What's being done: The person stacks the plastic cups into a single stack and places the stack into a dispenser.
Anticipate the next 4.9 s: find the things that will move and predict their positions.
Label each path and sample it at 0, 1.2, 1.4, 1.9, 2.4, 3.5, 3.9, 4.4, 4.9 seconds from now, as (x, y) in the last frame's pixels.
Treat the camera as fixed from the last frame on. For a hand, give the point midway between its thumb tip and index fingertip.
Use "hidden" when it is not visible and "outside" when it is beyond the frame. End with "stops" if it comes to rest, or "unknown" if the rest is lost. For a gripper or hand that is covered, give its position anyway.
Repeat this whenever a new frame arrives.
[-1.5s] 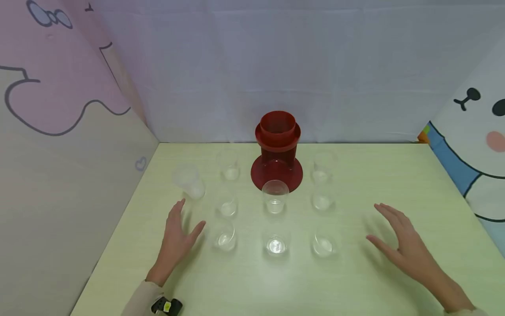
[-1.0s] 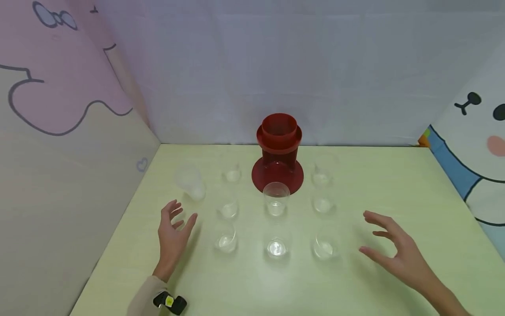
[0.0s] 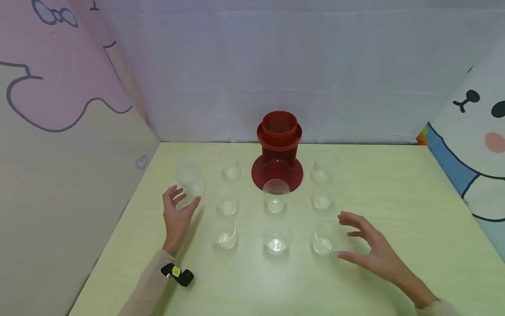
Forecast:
clear plastic cup: (324, 240) (324, 240) (325, 240) (325, 238) (327, 236) (322, 221) (316, 214) (307, 207) (299, 203)
left hand: (186, 192) (188, 177) (189, 179) (189, 185) (190, 186) stops
right hand: (339, 234) (329, 237) (329, 236) (328, 234) (331, 230) (323, 215) (318, 208) (310, 202) (299, 199)

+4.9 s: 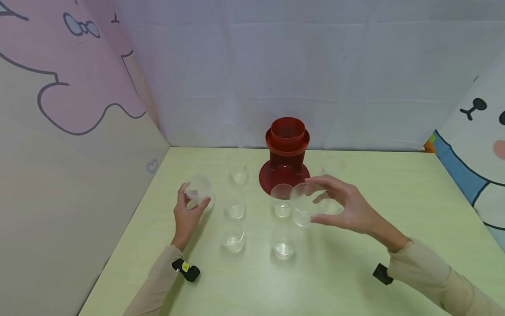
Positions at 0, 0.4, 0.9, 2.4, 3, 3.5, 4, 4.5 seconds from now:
clear plastic cup: (307, 205) (300, 200) (290, 194) (248, 180) (235, 174) (222, 171) (212, 168) (201, 166)
right hand: (307, 201) (301, 197) (290, 189) (247, 176) (233, 170) (220, 166) (209, 165) (200, 162)

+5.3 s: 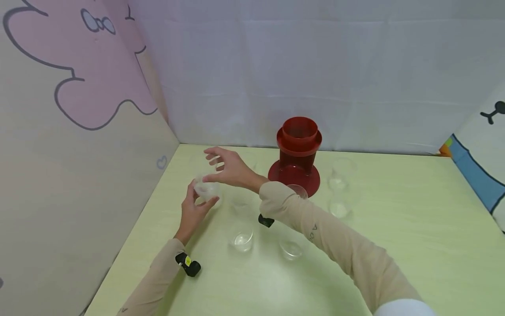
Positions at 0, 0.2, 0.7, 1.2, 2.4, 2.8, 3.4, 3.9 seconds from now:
clear plastic cup: (205, 171) (206, 174) (206, 182) (207, 185) stops
right hand: (202, 166) (200, 170) (203, 175) (206, 178) (209, 179) (212, 182) (219, 192) (229, 200)

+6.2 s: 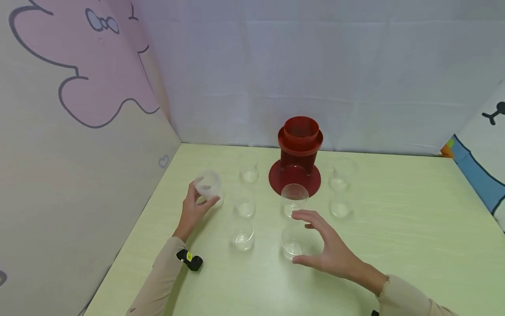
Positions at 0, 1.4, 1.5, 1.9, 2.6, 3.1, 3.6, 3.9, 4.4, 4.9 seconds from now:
clear plastic cup: (294, 244) (295, 243) (295, 242) (296, 241) (294, 235) (293, 230) (288, 226) (285, 223) (280, 219) (275, 215)
right hand: (291, 237) (297, 240) (297, 239) (296, 238) (294, 232) (291, 229) (287, 226) (284, 222) (279, 219) (274, 212)

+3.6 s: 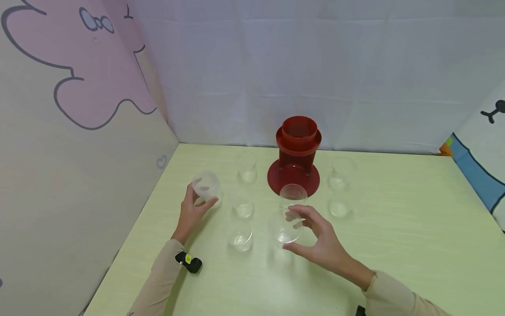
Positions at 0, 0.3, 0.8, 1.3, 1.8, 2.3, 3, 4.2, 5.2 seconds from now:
clear plastic cup: (286, 227) (284, 224) (279, 220) (274, 216) (268, 211) (263, 209) (257, 203) (241, 189) (229, 179)
right hand: (286, 227) (283, 224) (277, 220) (273, 213) (268, 209) (263, 206) (258, 200) (242, 184) (228, 173)

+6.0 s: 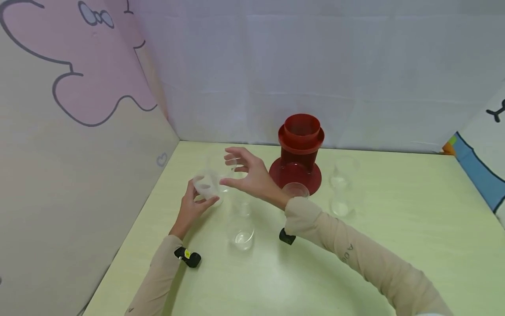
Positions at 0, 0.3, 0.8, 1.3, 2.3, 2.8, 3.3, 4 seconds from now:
clear plastic cup: (221, 172) (217, 169) (209, 166) (205, 167) (207, 180) stops
right hand: (221, 165) (217, 162) (208, 158) (203, 160) (206, 173) (208, 177) (208, 178) (210, 182)

